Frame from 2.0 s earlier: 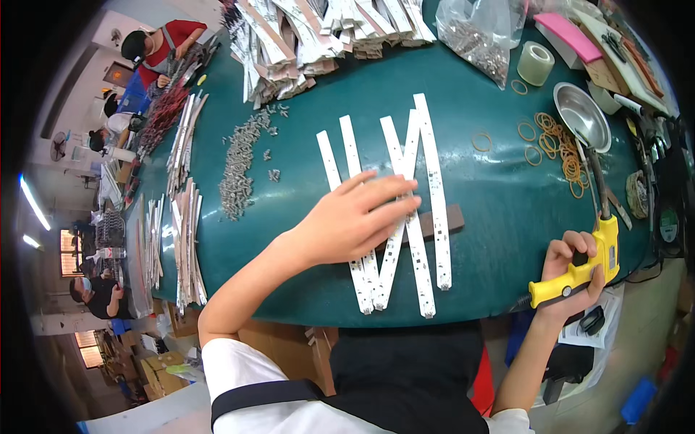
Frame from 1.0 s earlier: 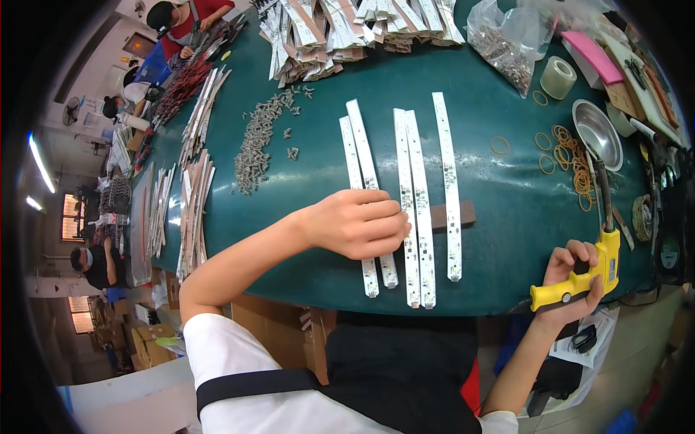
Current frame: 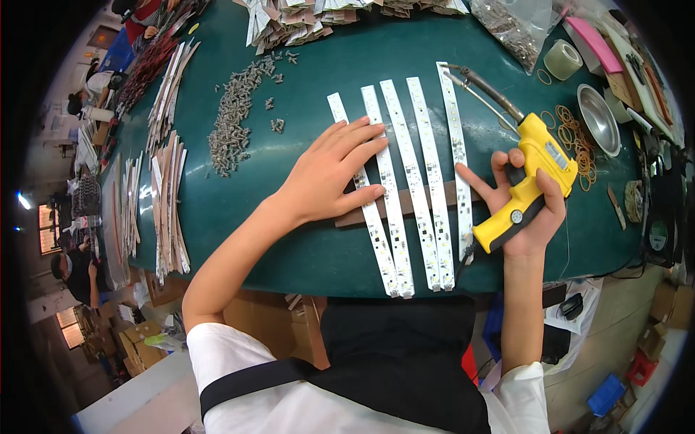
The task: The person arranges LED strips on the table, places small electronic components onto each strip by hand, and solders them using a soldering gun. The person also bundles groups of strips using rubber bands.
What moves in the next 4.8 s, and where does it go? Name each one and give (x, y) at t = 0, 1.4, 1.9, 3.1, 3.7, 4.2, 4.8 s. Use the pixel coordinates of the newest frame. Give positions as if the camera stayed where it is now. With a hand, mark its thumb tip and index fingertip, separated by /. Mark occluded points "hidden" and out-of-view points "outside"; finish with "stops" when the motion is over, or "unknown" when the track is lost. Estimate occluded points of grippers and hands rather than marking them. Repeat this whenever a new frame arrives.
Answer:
yellow soldering gun: (540, 163) (575, 258) (551, 271) (485, 266) (474, 256) (457, 250) (461, 251)
white LED strip: (460, 163) (445, 165) stops
left hand: (377, 188)/(384, 139) (259, 89)/(246, 67) (288, 82)/(293, 73) (346, 174)/(346, 167) stops
right hand: (543, 176)/(522, 136) (554, 290)/(560, 230) (531, 305)/(539, 229) (447, 292)/(484, 223) (430, 281)/(464, 220) (416, 278)/(451, 218) (422, 276)/(455, 219)

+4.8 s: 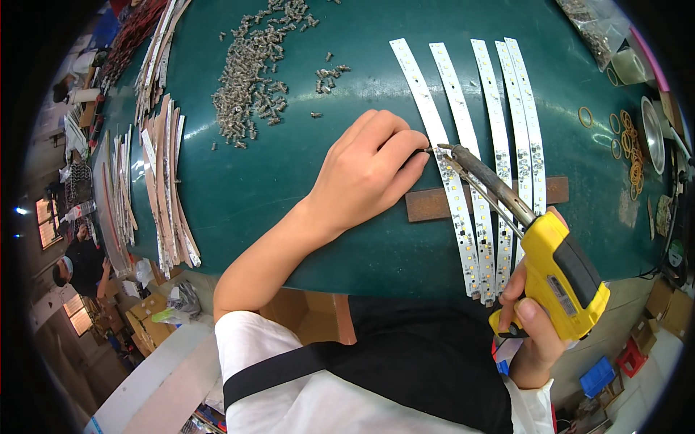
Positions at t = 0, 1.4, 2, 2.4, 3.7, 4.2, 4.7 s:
yellow soldering gun: (556, 269) (591, 280) (591, 287) (589, 286) (580, 274) (605, 277) (604, 281)
small electronic component: (428, 150) hidden hidden hidden hidden (424, 165) (424, 165)
small electronic component: hidden (456, 144) (463, 158) (463, 158) (460, 154) (461, 161) (461, 161)
left hand: (418, 156)/(421, 144) (439, 145)/(450, 137) (443, 156)/(454, 151) (444, 157)/(452, 153) (448, 161)/(460, 143) (283, 46)/(288, 37) (340, 59)/(343, 51)
right hand: (523, 299)/(542, 225) (567, 307)/(582, 230) (567, 309)/(580, 237) (563, 312)/(576, 236) (551, 305)/(564, 232) (580, 297)/(582, 247) (575, 301)/(587, 254)

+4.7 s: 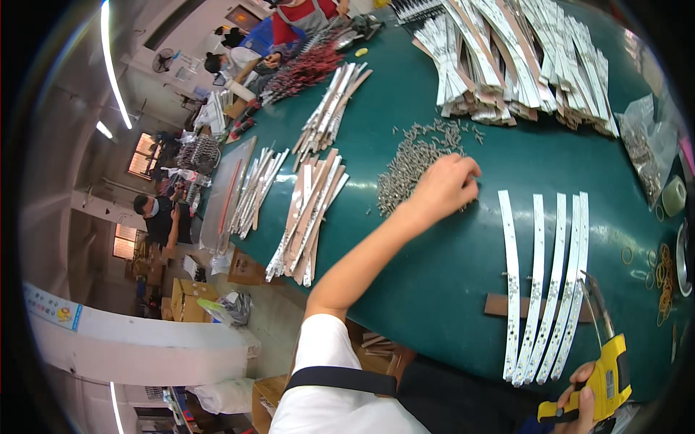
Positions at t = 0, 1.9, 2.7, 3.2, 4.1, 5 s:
yellow soldering gun: (610, 374) (603, 376) (596, 357) (595, 359) (639, 357) (624, 372)
left hand: (469, 183)/(472, 176) (538, 267)/(544, 264) (535, 267)/(543, 260) (536, 268)/(543, 263) (451, 148)/(449, 140) (554, 268)/(561, 264)
right hand: (582, 388)/(601, 354) (580, 388)/(604, 340) (573, 373)/(594, 329) (568, 377)/(586, 339) (627, 368)/(636, 336) (611, 391)/(629, 333)

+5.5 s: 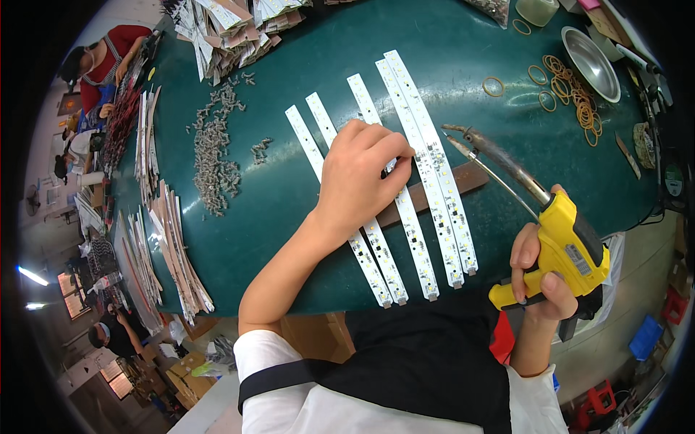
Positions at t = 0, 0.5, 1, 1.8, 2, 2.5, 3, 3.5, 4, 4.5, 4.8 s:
yellow soldering gun: (568, 239) (538, 230) (540, 227) (571, 176) (584, 183) (582, 183) (578, 179) (577, 177) (575, 175) (575, 182) (606, 205)
left hand: (399, 158)/(403, 152) (400, 160)/(399, 148) (401, 160)/(399, 154) (374, 154)/(366, 143) (377, 149)/(367, 137) (328, 122)/(312, 130) (342, 126)/(326, 128) (354, 133)/(338, 131) (361, 142)/(346, 137) (343, 158)/(330, 159) (215, 97)/(218, 136)
right hand: (551, 275)/(547, 186) (511, 266)/(521, 189) (511, 264)/(519, 189) (569, 194)/(550, 166) (579, 195)/(561, 162) (576, 195)/(558, 166) (571, 190)/(554, 161) (569, 187)/(551, 163) (565, 184)/(545, 171) (564, 189)/(549, 174) (606, 227)/(591, 196)

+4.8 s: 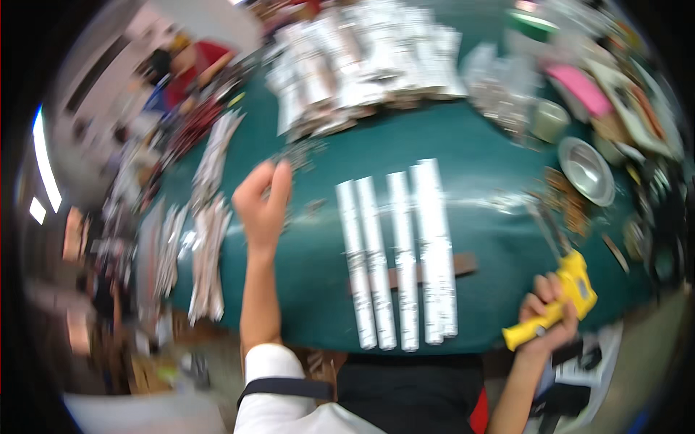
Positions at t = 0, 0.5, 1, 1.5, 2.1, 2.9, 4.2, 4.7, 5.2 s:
yellow soldering gun: (573, 286) (570, 272) (568, 275) (562, 269) (564, 279) (566, 275) (510, 288) (551, 289) (569, 275)
white LED strip: (442, 247) (442, 247) (442, 247) (442, 247) (429, 255) (431, 249) stops
small electronic component: hidden hidden hidden (372, 215) (421, 236) stops
left hand: (284, 166)/(278, 194) (295, 178)/(293, 174) (293, 178)/(290, 174) (370, 216)/(371, 206) (412, 238)/(417, 233) (412, 239)/(417, 235) (415, 239)/(416, 233) (413, 236)/(414, 230) (339, 245)/(339, 230)
right hand: (572, 305)/(560, 281) (567, 289)/(560, 277) (566, 287)/(555, 266) (558, 290)/(547, 253) (562, 301)/(550, 259) (562, 300)/(550, 257) (482, 317)/(500, 261) (531, 316)/(540, 260) (567, 296)/(556, 267)

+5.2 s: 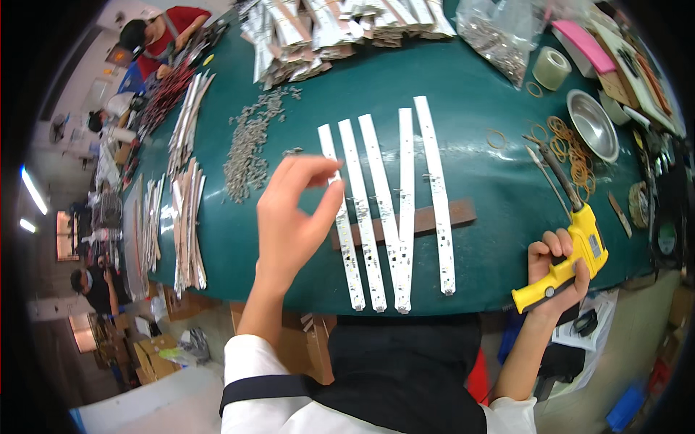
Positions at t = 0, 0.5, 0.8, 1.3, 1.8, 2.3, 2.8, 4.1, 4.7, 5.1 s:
yellow soldering gun: (585, 241) (506, 231) (501, 237) (596, 241) (594, 213) (594, 223) hidden (591, 245) (597, 243) (626, 214)
white LED strip: (341, 217) (351, 214) (363, 205) hidden hidden hidden hidden hidden hidden hidden
white LED strip: (438, 193) (429, 198) (423, 194) hidden hidden hidden hidden hidden hidden hidden
loose pile of LED strips: (188, 228) (188, 228) (188, 228) (188, 228) (188, 228) (179, 250) (167, 253) (158, 246) stops
bundle of white LED strips: (264, 43) (264, 43) (264, 43) (264, 43) (264, 43) (264, 43) (264, 43) (264, 43) (216, 5) (238, 25)
left hand: (333, 182)/(334, 165) (372, 269)/(375, 260) (413, 271)/(400, 245) (174, 248)/(162, 243) (198, 228)/(161, 218) (194, 260)/(168, 238) (179, 261)/(152, 236) (251, 45)/(250, 45) (225, 2)/(234, 8) (272, 35)/(284, 34)
right hand: (583, 264)/(572, 230) (497, 256)/(481, 216) (490, 265)/(467, 236) (591, 252)/(589, 216) (598, 239)/(591, 222) (599, 248)/(590, 225) (606, 225)/(597, 212) (586, 258)/(578, 240) (596, 246)/(589, 222) (630, 217)/(622, 199)

